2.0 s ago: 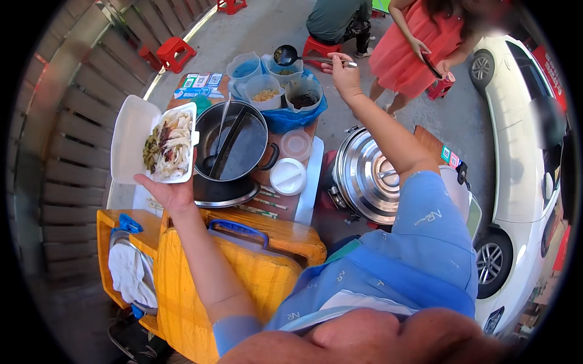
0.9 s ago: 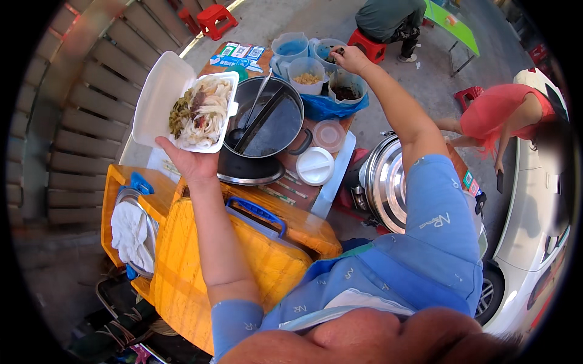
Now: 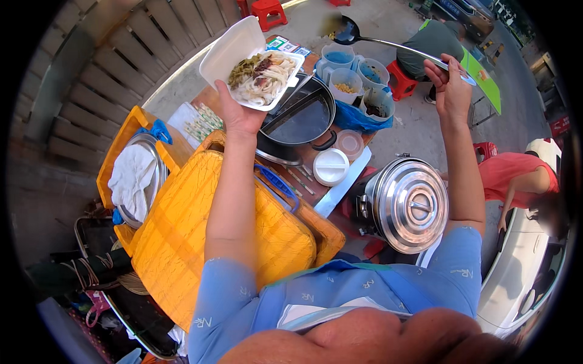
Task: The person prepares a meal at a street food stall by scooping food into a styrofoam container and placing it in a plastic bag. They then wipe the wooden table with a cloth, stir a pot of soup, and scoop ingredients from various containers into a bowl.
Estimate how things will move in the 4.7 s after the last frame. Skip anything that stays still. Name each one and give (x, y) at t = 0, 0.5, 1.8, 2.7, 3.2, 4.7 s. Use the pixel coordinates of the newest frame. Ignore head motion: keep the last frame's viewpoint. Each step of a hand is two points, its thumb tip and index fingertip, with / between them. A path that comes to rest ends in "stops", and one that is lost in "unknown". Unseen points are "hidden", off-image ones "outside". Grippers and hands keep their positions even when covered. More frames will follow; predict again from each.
white styrofoam clamshell container: (251, 66) hidden (242, 75) (248, 71) (249, 69) (258, 68)
long-handled metal ladle: (394, 45) (306, 104) (339, 105) (307, 42) (274, 32) (364, 93)
right hand: (453, 59)/(441, 56) (361, 154)/(351, 146) (381, 93)/(373, 96) (387, 8)/(373, 13) outside (405, 110)/(398, 103)

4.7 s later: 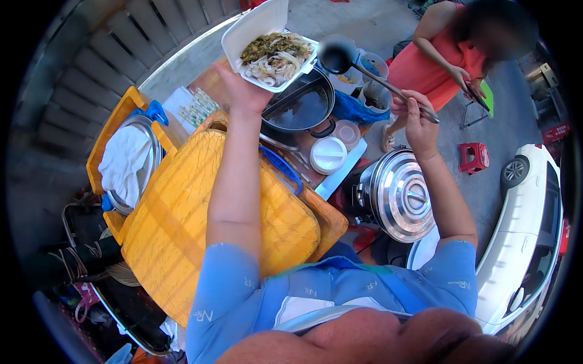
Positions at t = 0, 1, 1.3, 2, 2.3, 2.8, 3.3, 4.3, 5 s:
white styrofoam clamshell container: (269, 47) (264, 205) (206, 279) (198, 276) (196, 277) (193, 286) (189, 297) stops
long-handled metal ladle: (375, 78) (331, 106) (322, 111) stops
clear plastic bag: hidden hidden hidden hidden hidden (136, 334) (108, 307) (129, 341) (159, 360)
left hand: (215, 59)/(253, 36) (192, 188)/(230, 167) (148, 283)/(178, 258) (166, 297)/(191, 276) (179, 318)/(184, 296) outside/(199, 359) (154, 353)/(152, 346) (112, 346)/(103, 342) (140, 353)/(144, 353)
right hand: (409, 100)/(402, 92) (256, 212)/(214, 176) (209, 286)/(178, 246) (201, 273)/(179, 239) (194, 272)/(165, 250) (129, 334)/(127, 329) (101, 303)/(106, 303) (169, 338)/(162, 325) outside/(158, 358)

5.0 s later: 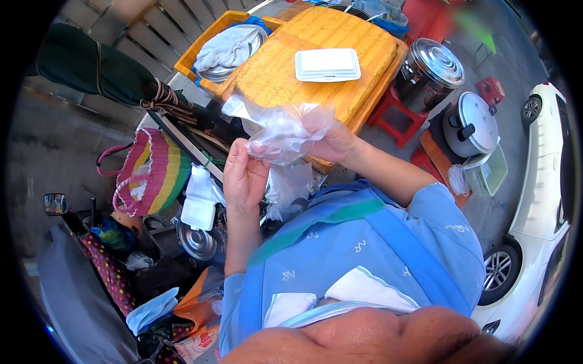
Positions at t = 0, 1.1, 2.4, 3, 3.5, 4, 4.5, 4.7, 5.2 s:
white styrofoam clamshell container: (327, 65) (327, 65) (337, 85) (325, 81) (331, 70) (330, 54) stops
clear plastic bag: (282, 129) (356, 85) (352, 113) (333, 102) (332, 68) (319, 65) (309, 91) (308, 97) (328, 59)
left hand: (241, 145)/(249, 142) (318, 107)/(297, 89) (300, 93)/(310, 90) (280, 94)/(286, 83) (296, 88)/(286, 78) (305, 66)/(289, 62) (290, 96)/(293, 101) (284, 104)/(284, 108) (283, 73)/(283, 77)
right hand: (302, 117)/(287, 115) (411, 54)/(366, 51) (341, 59)/(331, 64) (344, 45)/(332, 67) (354, 46)/(338, 44) (370, 11)/(359, 9) (357, 64)/(355, 66) (354, 66)/(353, 71) (402, 50)/(398, 50)

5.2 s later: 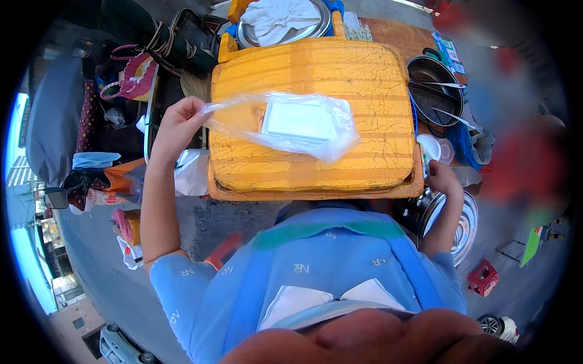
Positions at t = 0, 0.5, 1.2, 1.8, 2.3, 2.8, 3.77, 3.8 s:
clear plastic bag: (290, 123) (260, 129) (289, 117) (289, 123) (307, 119) (316, 120) (309, 118) (308, 117)
wrapped disposable chopsticks: (425, 164) (282, 113) (279, 120) hidden hidden (314, 115) (301, 114) (301, 114)
left hand: (210, 111)/(208, 114) (210, 105)/(216, 94) (301, 115)/(327, 71) (305, 105)/(299, 101) (286, 104)/(277, 106) (295, 138)/(294, 89) (289, 152)/(289, 156) (289, 151)/(289, 156)
right hand: (429, 182)/(428, 175) (332, 122)/(331, 109) (311, 81)/(288, 58) (310, 114)/(307, 97) (321, 68)/(320, 77) (328, 131)/(340, 97) (328, 71)/(324, 87) (329, 66)/(316, 84)

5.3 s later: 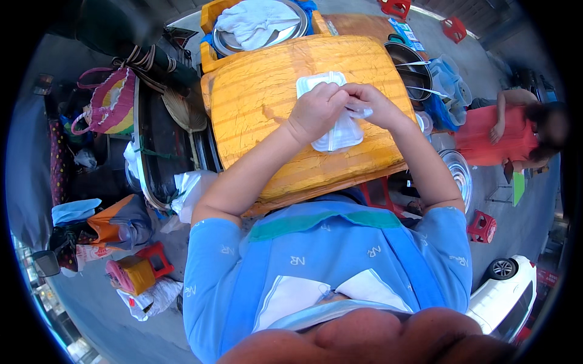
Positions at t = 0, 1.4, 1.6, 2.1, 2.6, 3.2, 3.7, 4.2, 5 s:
white styrofoam clamshell container: (330, 112) (324, 113) (324, 113) (324, 113) (324, 113) (324, 113) (322, 115) (330, 140) (342, 171)
clear plastic bag: (333, 114) (325, 113) (325, 113) (325, 113) (325, 113) (325, 113) (319, 114) (325, 132) (335, 163)
wrapped disposable chopsticks: (332, 132) hidden hidden hidden (307, 157) (313, 132) (315, 121) (309, 123) (356, 153)
clear plastic bag: hidden (202, 194) (201, 197) (213, 254) (279, 237) (261, 189) (257, 197) (279, 173) (315, 186)
left hand: (338, 106)/(341, 100) (195, 259)/(192, 253) (189, 250)/(187, 244) (206, 259)/(180, 245) (223, 214)/(225, 197) (223, 243)/(212, 218) (219, 246)/(221, 232) (246, 182)/(258, 169) (281, 182)/(300, 145)
right hand: (340, 99)/(333, 95) (206, 191)/(210, 195) (206, 191)/(207, 194) (222, 247)/(222, 249) (352, 228)/(334, 227) (339, 95)/(327, 83) (324, 106)/(321, 103) (347, 105)/(341, 99) (402, 92)/(378, 85)

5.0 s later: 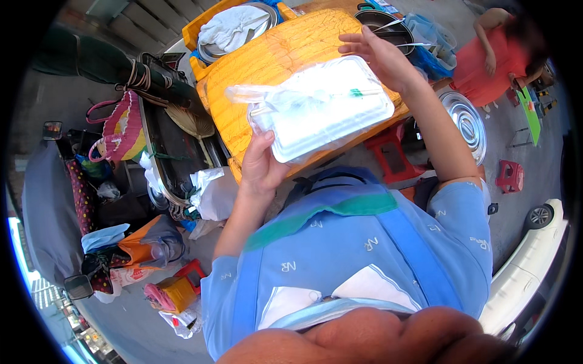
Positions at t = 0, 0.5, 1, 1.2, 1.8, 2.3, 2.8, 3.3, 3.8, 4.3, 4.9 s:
white styrofoam clamshell container: (323, 109) (322, 105) (354, 81) (353, 83) (368, 75) (368, 75) (333, 54) (439, 65) (478, 65) (500, 64) hidden
clear plastic bag: (314, 104) (314, 102) (349, 76) (349, 81) (367, 74) (367, 74) (336, 53) (439, 65) (478, 65) (500, 64) hidden
wrapped disposable chopsticks: (335, 95) (333, 96) (355, 76) (353, 80) hidden hidden hidden hidden hidden hidden hidden
clear plastic bag: (305, 132) (320, 121) (353, 85) (354, 92) (371, 67) (368, 70) (338, 47) (448, 59) (480, 62) (500, 63) hidden
left hand: (270, 131)/(284, 103) (275, 128)/(277, 99) (327, 94)/(314, 73) (322, 98)/(310, 87) (352, 37)/(350, 41) (361, 58)/(360, 49) (321, 58)/(335, 47) (424, 79)/(411, 65) (320, 137)/(314, 122) (298, 171)/(285, 145) unknown
right hand: (358, 32)/(339, 37) (368, 70)/(337, 69) (384, 67)/(375, 62) (394, 81)/(387, 76) (377, 26)/(362, 29) (344, 26)/(336, 35) outside (493, 12)/(480, 9) (501, 42)/(495, 40) (497, 45)/(502, 47) (290, 127)/(287, 102)

